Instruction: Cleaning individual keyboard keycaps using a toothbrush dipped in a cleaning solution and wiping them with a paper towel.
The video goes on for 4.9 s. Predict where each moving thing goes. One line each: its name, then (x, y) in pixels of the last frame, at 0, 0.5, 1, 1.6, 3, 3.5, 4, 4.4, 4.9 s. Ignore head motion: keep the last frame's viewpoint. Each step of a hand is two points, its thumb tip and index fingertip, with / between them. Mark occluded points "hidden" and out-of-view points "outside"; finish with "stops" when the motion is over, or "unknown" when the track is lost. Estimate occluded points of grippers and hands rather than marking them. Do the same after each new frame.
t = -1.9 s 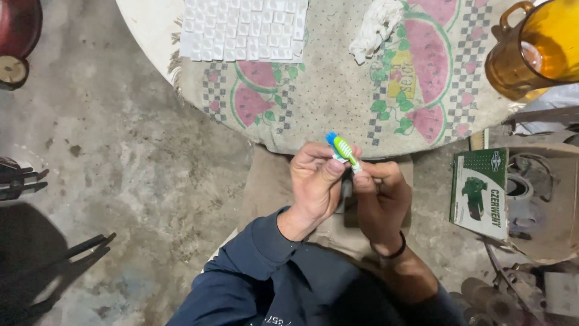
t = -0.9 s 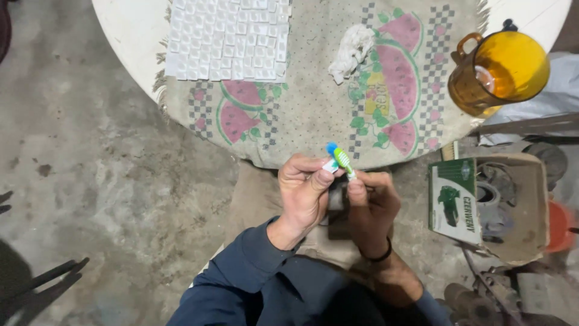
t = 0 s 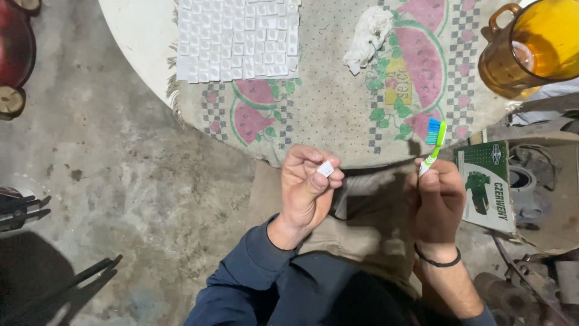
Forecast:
green and white toothbrush with blue bristles: (427, 163) (539, 120) (568, 43) (563, 34) outside (428, 146) (420, 155) (416, 155) (413, 160)
small white keycap: (325, 168) (334, 164) hidden hidden (367, 71) (405, 109) (404, 114) (398, 131) (401, 141)
left hand: (319, 177)/(317, 159) (333, 177)/(330, 155) (373, 70)/(386, 52) (356, 48)/(370, 41) (364, 82)/(370, 61) (402, 119)/(409, 94) (397, 124)/(402, 108) (393, 138)/(395, 126) (390, 142)/(392, 131)
right hand: (432, 173)/(421, 167) (530, 141)/(544, 127) outside outside outside (428, 163)/(440, 142) (420, 171)/(432, 151) (414, 168)/(428, 147) (409, 173)/(426, 156)

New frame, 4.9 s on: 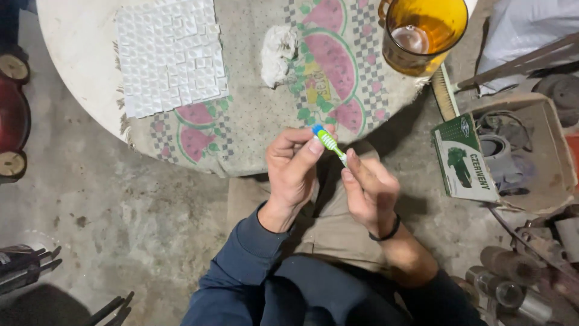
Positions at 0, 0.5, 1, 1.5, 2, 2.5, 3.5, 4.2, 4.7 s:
green and white toothbrush with blue bristles: (344, 158) (356, 181) (349, 183) (348, 186) (347, 183) (346, 183) (346, 185) (354, 192) (349, 190)
small white keycap: (324, 144) (329, 152) (324, 153) (328, 157) (328, 155) (326, 167) (322, 157) (321, 160) (324, 168)
left hand: (315, 147)/(314, 137) (325, 161)/(321, 152) (321, 162)/(319, 155) (322, 165)/(321, 157) (322, 162)/(321, 155) (322, 170)/(321, 165) (316, 166)/(314, 160) (312, 167)/(313, 160) (321, 176)/(320, 170)
right hand: (347, 171)/(350, 153) (368, 182)/(354, 193) (357, 183)/(352, 198) (356, 188)/(350, 202) (355, 185)/(348, 200) (356, 186)/(344, 201) (356, 185)/(347, 202) (362, 194)/(356, 211) (358, 193)/(349, 211)

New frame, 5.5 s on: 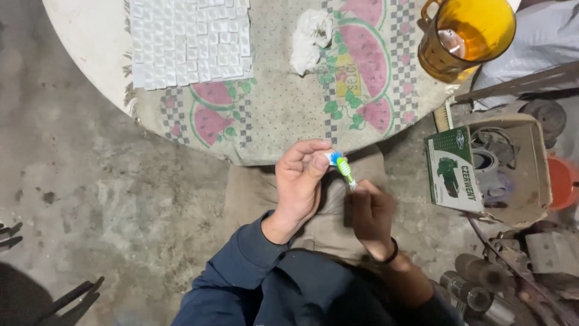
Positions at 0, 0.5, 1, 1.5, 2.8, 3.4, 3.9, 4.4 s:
green and white toothbrush with blue bristles: (353, 185) (363, 186) (380, 193) (404, 184) (357, 197) (377, 190) (363, 188) (365, 205)
small white keycap: (329, 158) (333, 168) (336, 176) (339, 186) hidden (324, 182) (332, 193) (329, 199)
left hand: (323, 162)/(326, 150) (332, 177)/(331, 160) (332, 183)/(331, 158) (335, 192)/(339, 163) (317, 189)/(332, 176) (325, 189)/(328, 177) (331, 199)/(328, 186) (331, 207)/(329, 194)
right hand: (361, 186)/(356, 205) (371, 190)/(366, 208) (396, 189)/(392, 197) (420, 190)/(419, 188) (367, 197)/(371, 199) (391, 184)/(388, 196) (372, 186)/(377, 195) (372, 202)/(380, 217)

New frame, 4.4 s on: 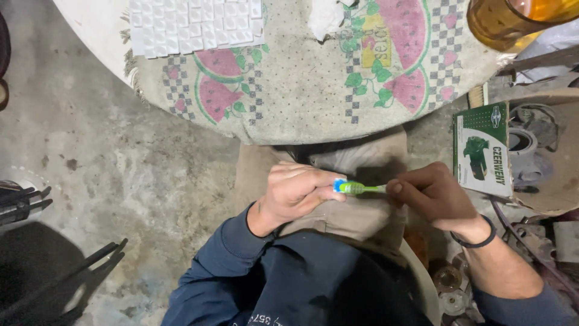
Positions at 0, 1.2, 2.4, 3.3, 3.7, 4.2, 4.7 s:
green and white toothbrush with blue bristles: (380, 189) (368, 193) (413, 186) (371, 189) (402, 197) (392, 176) (402, 170)
left hand: (341, 194)/(339, 179) (341, 199)/(340, 182) (341, 194)/(337, 179) (338, 194)/(339, 179) (337, 191)/(341, 180) (320, 171)/(324, 167) (273, 154)/(273, 163)
right hand: (388, 187)/(397, 202) (384, 190)/(391, 200) (430, 180)/(442, 201) (381, 191)/(393, 197) (417, 192)/(414, 204) (397, 185)/(406, 198) (404, 173)/(399, 191)

